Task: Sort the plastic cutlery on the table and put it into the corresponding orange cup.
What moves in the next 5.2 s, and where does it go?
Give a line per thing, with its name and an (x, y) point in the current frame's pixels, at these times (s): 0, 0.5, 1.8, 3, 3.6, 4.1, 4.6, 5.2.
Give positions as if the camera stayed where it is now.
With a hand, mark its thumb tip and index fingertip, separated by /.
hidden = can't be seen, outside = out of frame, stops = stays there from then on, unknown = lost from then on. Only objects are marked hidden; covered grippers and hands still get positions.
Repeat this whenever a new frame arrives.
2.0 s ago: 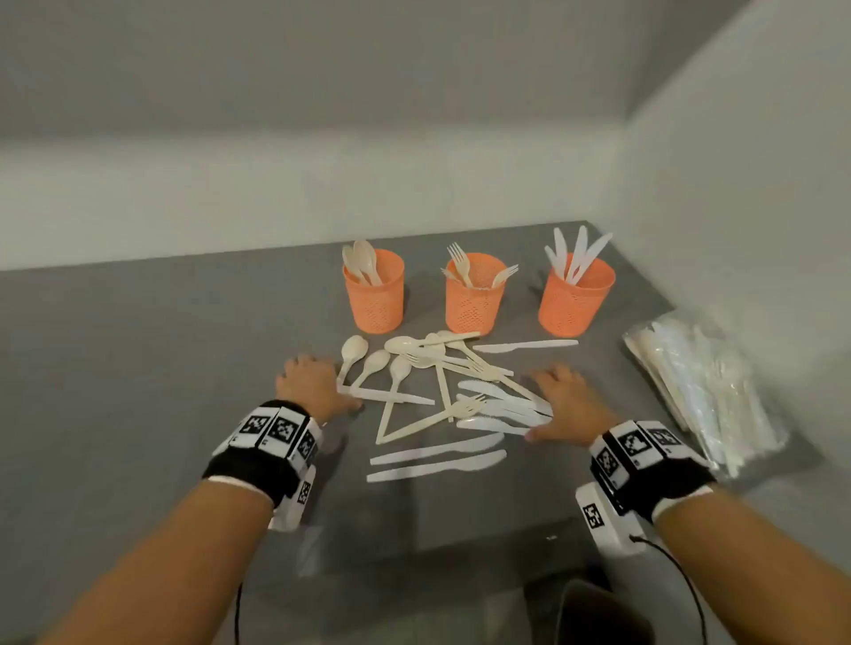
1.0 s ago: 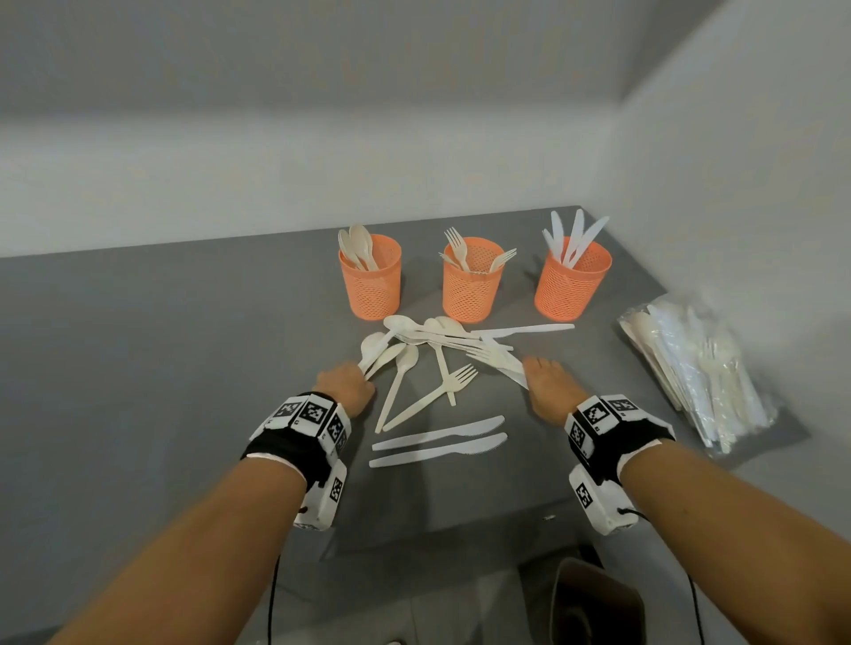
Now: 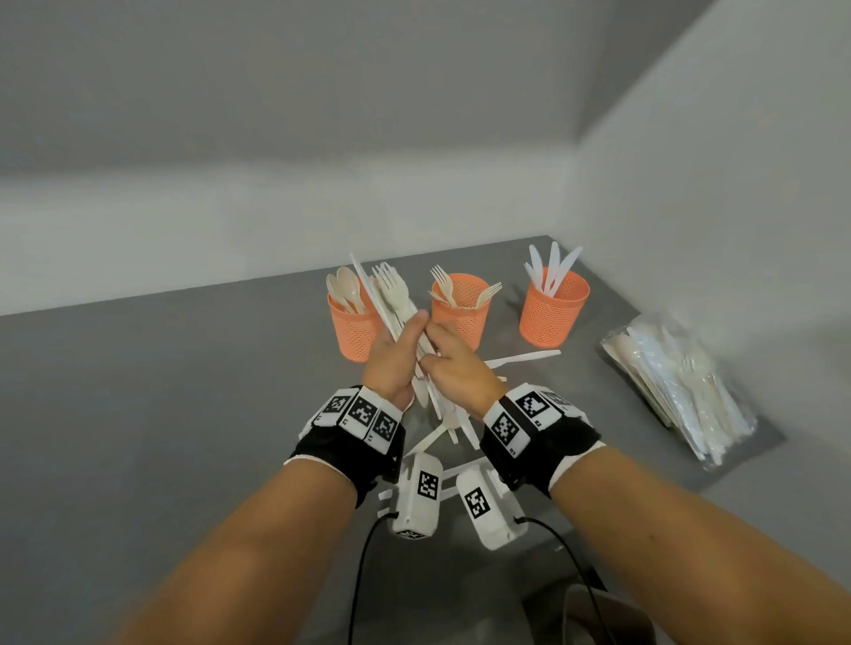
bunch of plastic cutlery, mostly spoons: (403, 326) (412, 322) (468, 297) (492, 309) (479, 309) (471, 300) (460, 298) (437, 300)
bunch of plastic knives and forks: (423, 352) (440, 349) (537, 280) hidden hidden hidden hidden hidden
left hand: (423, 314)/(427, 317) (420, 307)/(435, 312) (486, 292)/(493, 296) (511, 319)/(516, 316) (488, 322)/(492, 325) (491, 304)/(497, 303) (466, 285)/(491, 286) (450, 298)/(464, 287)
right hand: (424, 358)/(408, 318) (440, 354)/(432, 360) (524, 290)/(518, 301) (502, 223)/(507, 235) (563, 229)/(547, 234) (572, 257)/(568, 243) (473, 316)/(471, 291) (480, 250)/(471, 249)

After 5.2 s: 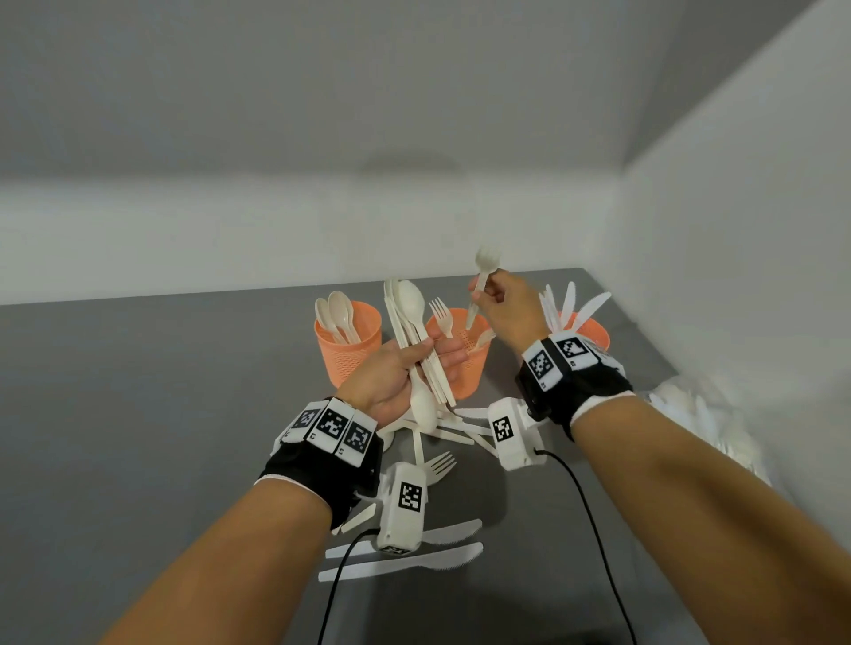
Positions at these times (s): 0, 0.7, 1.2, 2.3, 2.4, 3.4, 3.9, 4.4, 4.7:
white plastic knife: (403, 564) (403, 564) (403, 564) (403, 564) (403, 564) (403, 564) (391, 561) (404, 455) hidden
white plastic knife: (425, 537) (425, 537) (425, 537) (425, 537) (425, 537) (425, 537) (371, 551) hidden hidden
cream plastic fork: (433, 469) (433, 469) (433, 469) (433, 469) (433, 469) (433, 469) (383, 471) hidden hidden
cream plastic spoon: hidden hidden hidden (369, 470) (369, 470) (387, 479) (396, 484) (413, 404) (347, 399)
bunch of plastic cutlery, mostly spoons: (418, 343) (398, 336) (369, 321) hidden hidden (341, 317) stops
bunch of mixed plastic cutlery: (441, 430) (441, 430) (441, 430) (441, 430) (441, 430) (441, 430) (441, 430) (441, 430) (388, 420)
left hand: (433, 342)/(446, 333) (416, 333)/(424, 330) (387, 309)/(384, 303) unknown
right hand: (477, 289)/(470, 286) (457, 326)/(446, 319) (402, 350)/(424, 317) unknown

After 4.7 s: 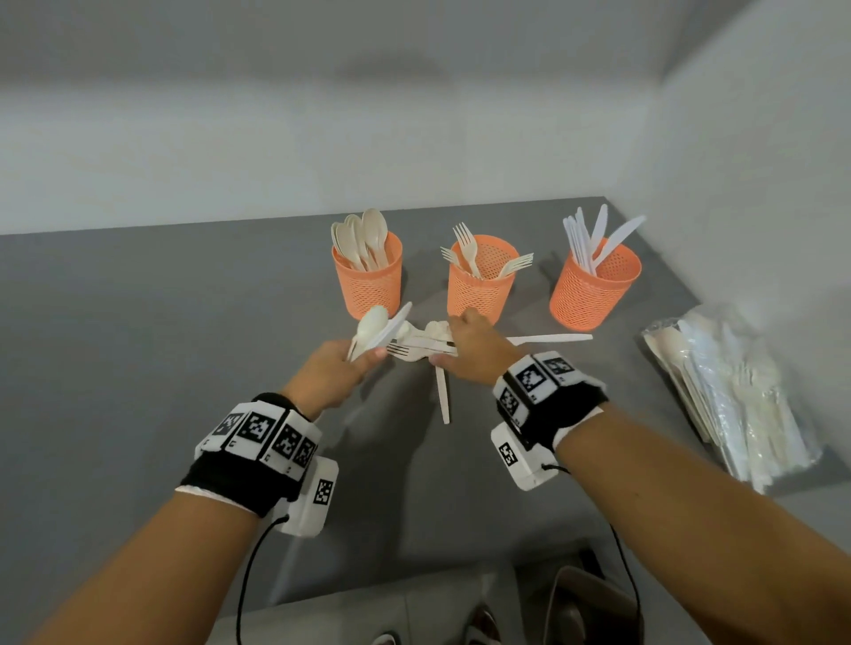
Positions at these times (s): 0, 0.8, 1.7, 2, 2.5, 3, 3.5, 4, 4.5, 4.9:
white plastic knife: (543, 339) (543, 339) (516, 341) (509, 292) (496, 282) (512, 191) (585, 117) (740, 103) (667, 163) hidden
cream plastic spoon: (368, 330) (371, 311) hidden hidden hidden hidden hidden hidden hidden hidden
bunch of mixed plastic cutlery: (425, 343) (426, 303) (438, 314) (441, 308) (444, 305) (455, 295) (451, 288) (434, 279) (453, 289) (466, 289)
left hand: (385, 345)/(376, 362) (418, 325)/(409, 341) (468, 310)/(471, 310) (465, 293)/(471, 301) (477, 299)/(483, 287) (471, 304)/(472, 283) (456, 302)/(458, 306) (451, 289)/(456, 296) (481, 289)/(493, 280) (501, 290)/(506, 289)
right hand: (431, 356)/(450, 327) (421, 335)/(424, 334) (545, 347)/(539, 338) (519, 321)/(514, 320) (478, 314)/(475, 320) (444, 235)/(467, 248) (530, 147)/(532, 174) (698, 126)/(688, 142) (639, 175)/(629, 189) (597, 214)/(603, 206)

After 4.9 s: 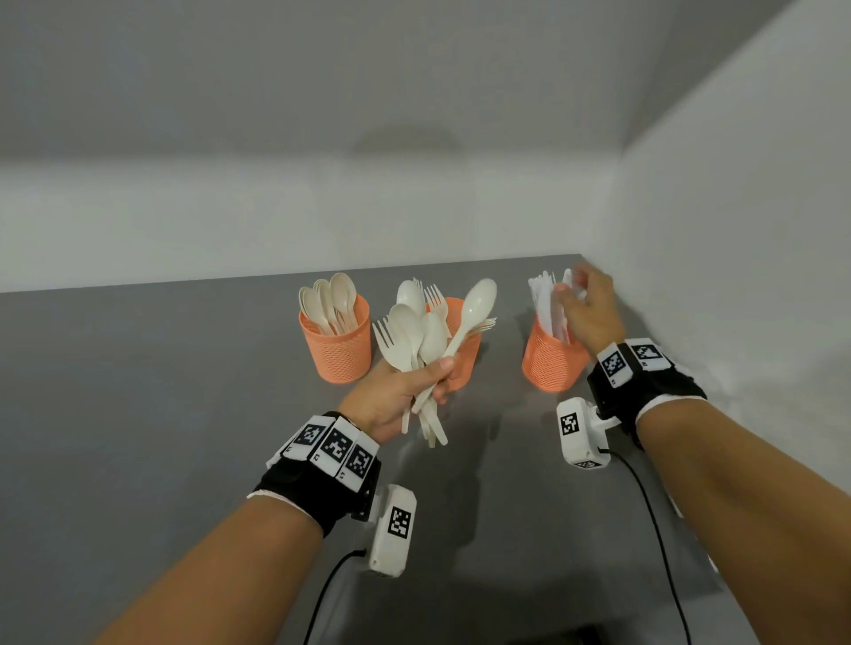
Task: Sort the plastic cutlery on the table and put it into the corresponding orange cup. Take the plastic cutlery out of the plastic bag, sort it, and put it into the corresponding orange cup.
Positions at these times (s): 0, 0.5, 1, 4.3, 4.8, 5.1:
bunch of mixed plastic cutlery: (424, 356) (420, 367) (405, 384) hidden hidden hidden
left hand: (454, 360)/(459, 359) (457, 367)/(452, 377) (437, 382)/(433, 384) unknown
right hand: (557, 280)/(564, 271) (428, 301)/(431, 315) (514, 171)/(498, 195) unknown

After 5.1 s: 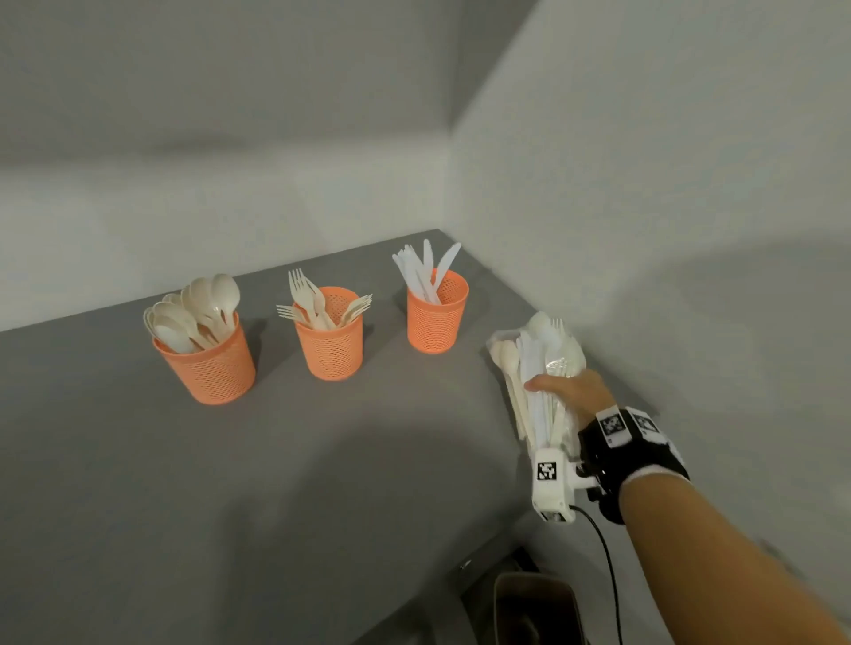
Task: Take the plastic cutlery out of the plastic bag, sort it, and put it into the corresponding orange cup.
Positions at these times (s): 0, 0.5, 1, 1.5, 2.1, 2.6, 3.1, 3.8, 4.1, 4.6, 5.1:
large bunch of plastic spoons and forks: hidden hidden hidden hidden hidden hidden (349, 455) (336, 439) (327, 442) (326, 435) (327, 400)

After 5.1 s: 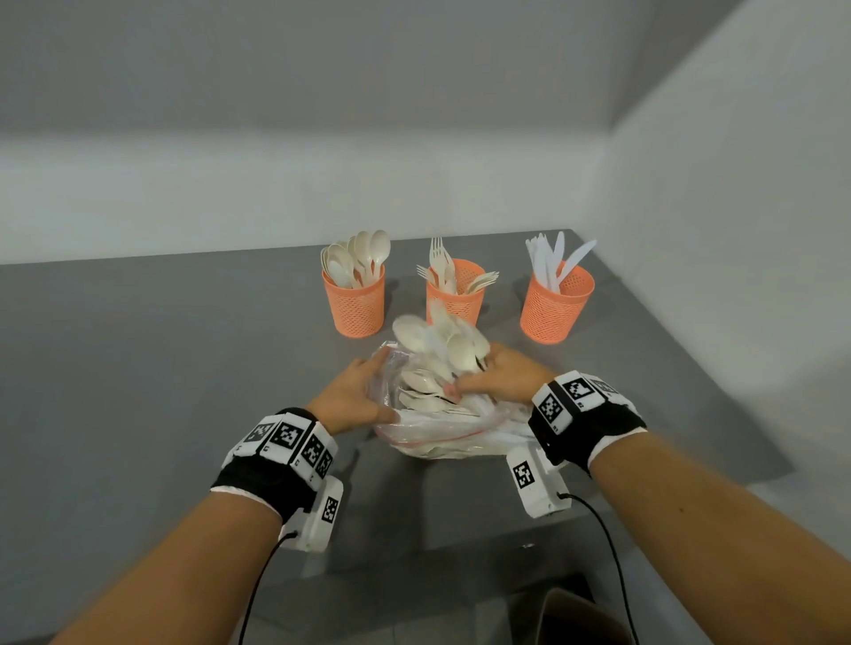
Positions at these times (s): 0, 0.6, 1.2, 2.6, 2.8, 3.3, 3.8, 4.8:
large bunch of plastic spoons and forks: (448, 346) (459, 290) (441, 286) (438, 274) (439, 274) (430, 275) (435, 266) (435, 254)
bunch of white plastic knives: hidden hidden hidden (474, 252) (464, 252) (477, 282) (601, 203) (552, 248)
left hand: (399, 413)/(389, 340) (476, 335)/(479, 301) (472, 311)/(478, 304) (473, 310)/(486, 274) (477, 321)/(484, 282) (455, 283)/(469, 279) (459, 286)/(472, 284) (459, 283)/(472, 255)
right hand: (446, 390)/(445, 373) (432, 307)/(422, 311) (439, 277)/(454, 283) (437, 271)/(456, 276) (442, 277)/(456, 286) (476, 266)/(458, 277) (601, 203)/(595, 196) (440, 256)/(450, 242)

